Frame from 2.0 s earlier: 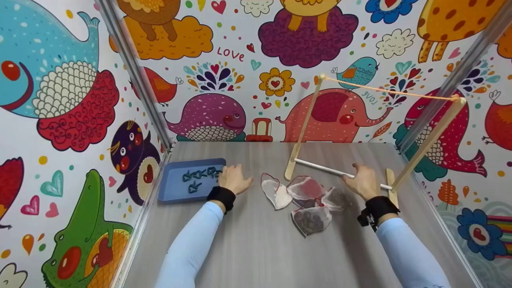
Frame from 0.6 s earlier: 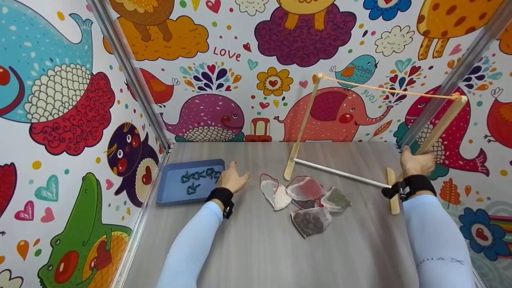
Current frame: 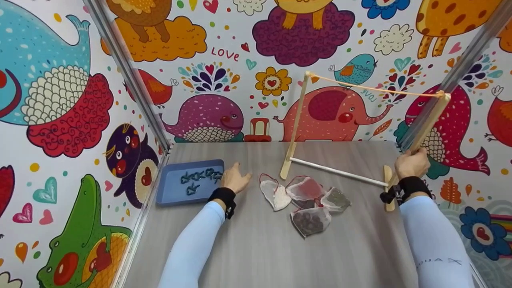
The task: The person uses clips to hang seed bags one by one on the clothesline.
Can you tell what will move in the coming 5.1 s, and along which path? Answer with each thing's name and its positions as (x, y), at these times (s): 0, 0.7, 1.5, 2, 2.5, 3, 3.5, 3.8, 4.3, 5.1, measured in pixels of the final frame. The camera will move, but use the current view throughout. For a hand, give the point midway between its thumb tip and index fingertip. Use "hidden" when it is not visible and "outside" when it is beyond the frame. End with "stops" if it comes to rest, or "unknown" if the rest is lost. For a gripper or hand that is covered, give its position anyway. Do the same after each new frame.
wooden clothesline rack: (338, 171) (323, 168) (298, 169) (283, 172) (278, 173) stops
green clip: (192, 190) (192, 190) (192, 190) (192, 190) (192, 190) (192, 190) (192, 188) (193, 186) (193, 185) (220, 171)
left hand: (245, 171) (250, 166) (247, 143) (237, 138) (231, 142) (221, 159) (196, 185) (200, 193) (200, 193) (222, 175)
right hand: (412, 153) (391, 149) (360, 146) (343, 144) (338, 143) (330, 166) (326, 175) (322, 177) (316, 181) (309, 177)

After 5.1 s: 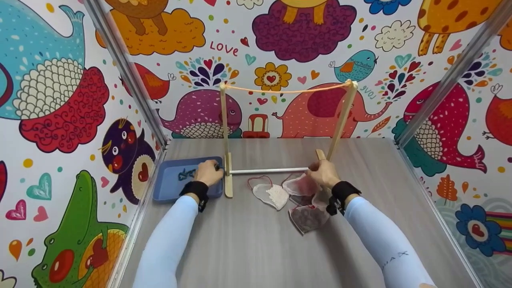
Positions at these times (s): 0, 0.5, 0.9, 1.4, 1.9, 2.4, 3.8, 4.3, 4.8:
mesh bag of white seeds: (272, 195) (272, 195) (272, 195) (272, 195) (273, 196) (275, 196) (244, 105) (244, 106) (246, 112)
green clip: (218, 167) (255, 157) (278, 160) (280, 162) (286, 165) (290, 168) (275, 155) (263, 95) (253, 92)
left hand: (221, 171) (257, 167) (280, 168) (276, 162) (255, 187) (260, 187) (235, 92) stops
right hand: (307, 174) (290, 166) (282, 163) (286, 166) (293, 169) (297, 174) (283, 159) (274, 105) (263, 97)

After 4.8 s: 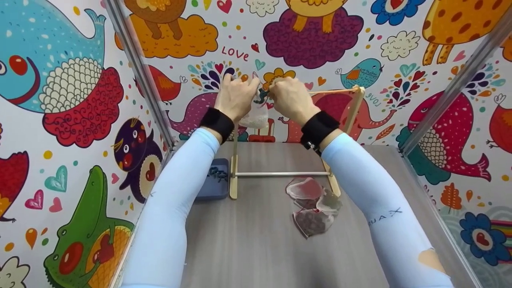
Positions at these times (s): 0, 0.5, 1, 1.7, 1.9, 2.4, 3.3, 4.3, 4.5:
mesh bag of white seeds: (255, 114) (257, 121) stops
green clip: (262, 95) (262, 104) (261, 113) stops
green clip: (202, 173) (202, 173) (202, 173) (202, 173) (202, 173) (202, 173) hidden (217, 174) (233, 171)
left hand: (249, 93) (256, 99) (221, 111) (200, 175) (201, 184) (206, 186) unknown
right hand: (273, 99) (269, 111) (300, 144) (315, 166) (318, 170) (322, 179) (314, 185) (311, 186) (308, 185)

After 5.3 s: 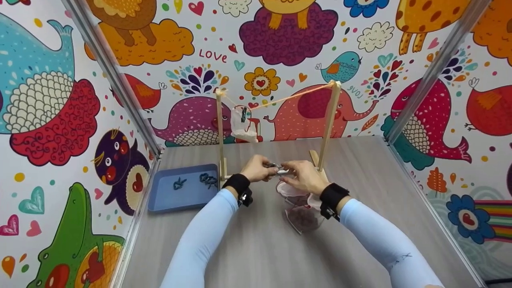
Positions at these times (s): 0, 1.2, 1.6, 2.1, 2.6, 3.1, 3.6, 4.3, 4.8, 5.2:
mesh bag of pink seeds: (291, 190) (291, 190) (291, 188) (282, 191) (277, 192) (265, 189) (272, 143) (255, 127) (254, 130) (255, 132)
green clip: (277, 168) (287, 166) (290, 170) (290, 172) (290, 175) (289, 177) (286, 177) (280, 172) (271, 114) (264, 110)
left hand: (276, 174) (277, 186) (284, 209) (271, 208) (262, 202) (268, 180) (273, 147) (249, 111) stops
right hand: (280, 176) (294, 177) (297, 180) (297, 184) (297, 186) (297, 189) (295, 188) (290, 180) (284, 125) (278, 113)

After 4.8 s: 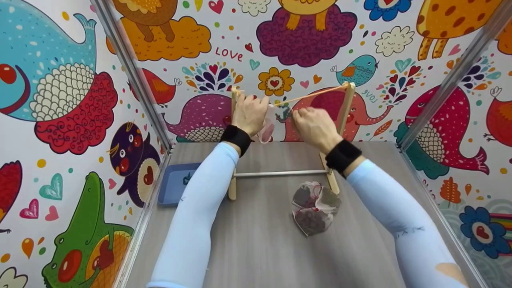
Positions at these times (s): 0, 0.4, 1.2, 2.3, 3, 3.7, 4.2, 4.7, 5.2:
green clip: (220, 178) (220, 178) (220, 178) (220, 178) (219, 181) (211, 194) (222, 178) (257, 175) (279, 173)
left hand: (264, 110) (264, 111) (268, 115) (213, 170) (220, 189) (209, 194) (225, 183) (257, 178) (277, 174)
right hand: (297, 126) (291, 114) (286, 123) (308, 170) (309, 186) (308, 191) (304, 188) (284, 181) (284, 180)

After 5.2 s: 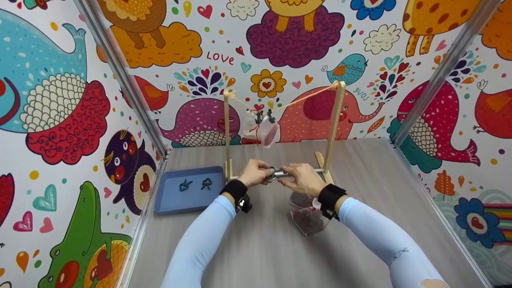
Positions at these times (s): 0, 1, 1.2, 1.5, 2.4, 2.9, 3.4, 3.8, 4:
mesh bag of dark seeds: (308, 220) (312, 220) (312, 220) (304, 219) (276, 210) (279, 202) (297, 131) (280, 123) (281, 125)
green clip: (275, 174) (301, 175) (301, 176) (303, 176) (300, 181) (302, 183) (301, 185) (295, 174) (291, 141)
left hand: (274, 175) (300, 218) (300, 220) (290, 224) (277, 207) (280, 196) (291, 129) (274, 115) (274, 115)
right hand: (280, 181) (310, 185) (310, 186) (312, 186) (310, 189) (311, 192) (310, 193) (304, 184) (303, 153)

